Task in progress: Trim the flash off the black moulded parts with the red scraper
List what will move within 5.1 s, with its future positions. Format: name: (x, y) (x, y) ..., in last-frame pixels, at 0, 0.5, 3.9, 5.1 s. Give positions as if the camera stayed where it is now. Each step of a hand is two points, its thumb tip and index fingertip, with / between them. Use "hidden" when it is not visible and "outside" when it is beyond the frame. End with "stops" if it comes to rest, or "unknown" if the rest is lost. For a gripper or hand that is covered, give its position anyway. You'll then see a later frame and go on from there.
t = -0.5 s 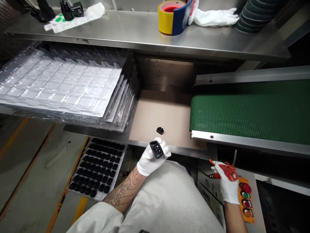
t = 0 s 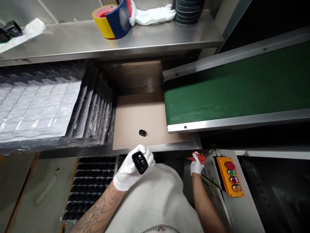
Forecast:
black moulded part: (140, 162) (168, 156) hidden hidden
black moulded part: (142, 133) (142, 133) (142, 133) (154, 140)
red air blow gun: (199, 154) (198, 152) (190, 154) hidden
left hand: (137, 167)/(142, 157) (170, 156)/(166, 160) (139, 141)/(135, 133) (161, 145)/(164, 136)

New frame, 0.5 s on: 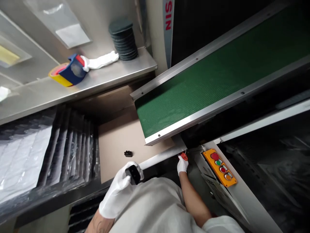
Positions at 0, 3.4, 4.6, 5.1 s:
black moulded part: (128, 153) (128, 153) (125, 162) (116, 159)
red air blow gun: (184, 156) (175, 161) hidden hidden
left hand: (132, 174)/(135, 178) (126, 166)/(120, 159) (129, 165)/(134, 155) (119, 158)/(122, 154)
right hand: (181, 153)/(180, 153) (194, 166)/(192, 162) unknown

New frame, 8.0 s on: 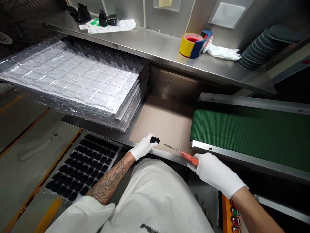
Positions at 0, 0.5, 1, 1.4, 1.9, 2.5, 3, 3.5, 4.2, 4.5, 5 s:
black moulded part: (155, 140) (151, 141) (149, 138) (146, 138) (143, 136) (149, 141) (150, 142) (149, 144) (149, 142) (151, 146) (147, 140)
red-handled scraper: (186, 155) (187, 157) (185, 170) (175, 163) (174, 160) (178, 158) (178, 158) (178, 160) (174, 161) (175, 154) (180, 160)
left hand: (156, 143)/(155, 139) (154, 144)/(153, 140) (145, 135)/(152, 138) (148, 136)/(150, 137) (143, 136)/(147, 138) (153, 145)/(150, 143) (148, 143)/(153, 137) (144, 144)/(152, 140) (152, 144)/(152, 141) (147, 143)/(154, 142) (145, 139)/(151, 140)
right hand: (190, 163)/(199, 169) (190, 166)/(197, 172) (187, 176)/(192, 182) (174, 168)/(178, 174) (175, 165)/(181, 171) (180, 164)/(187, 170) (179, 166)/(186, 171) (180, 169)/(187, 174) (178, 166)/(184, 171) (179, 162)/(186, 167) (178, 169)/(187, 174)

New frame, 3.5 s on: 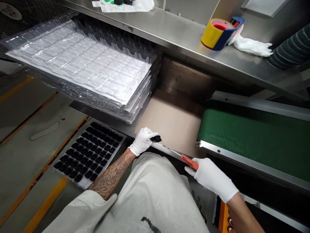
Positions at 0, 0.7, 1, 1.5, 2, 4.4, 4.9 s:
black moulded part: (156, 138) (155, 137) (157, 141) (156, 135) (161, 139) (213, 161) (177, 140)
red-handled scraper: (185, 159) (180, 158) (183, 152) (188, 158) (177, 158) hidden hidden
left hand: (151, 139)/(159, 135) (159, 139)/(158, 136) (154, 137)/(161, 138) (154, 133)/(159, 135) (159, 139)/(161, 140) (216, 154)/(220, 156) (186, 140)/(186, 136)
right hand: (186, 167)/(194, 173) (185, 164)/(190, 170) (186, 160)/(194, 166) (185, 167)/(194, 173) (181, 164)/(186, 169) (192, 168)/(189, 168) (192, 180)/(191, 177)

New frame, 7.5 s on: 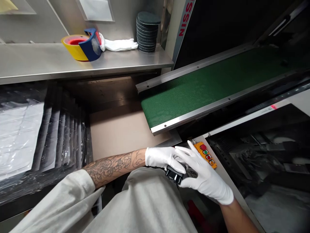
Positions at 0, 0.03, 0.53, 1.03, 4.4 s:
black moulded part: (174, 173) (174, 173) (180, 154) (184, 142) outside
left hand: (187, 174)/(192, 171) (188, 172)/(192, 168) (185, 149)/(189, 150) (185, 141)/(178, 144) (264, 142)/(254, 137)
right hand: (180, 183)/(176, 151) (181, 182)/(177, 151) (198, 155)/(198, 145) (181, 150)/(189, 149) outside

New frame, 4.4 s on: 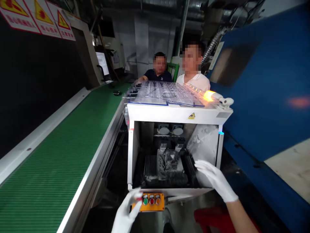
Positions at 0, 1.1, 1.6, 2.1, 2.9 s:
black moulded part: (163, 148) (168, 128) (151, 163) hidden hidden
black moulded part: (179, 148) (183, 139) (184, 131) (152, 225) hidden
left hand: (150, 189)/(146, 180) (173, 137)/(171, 135) (159, 172)/(158, 171) outside unknown
right hand: (201, 168)/(197, 161) (178, 142)/(177, 142) (182, 139)/(180, 137) unknown

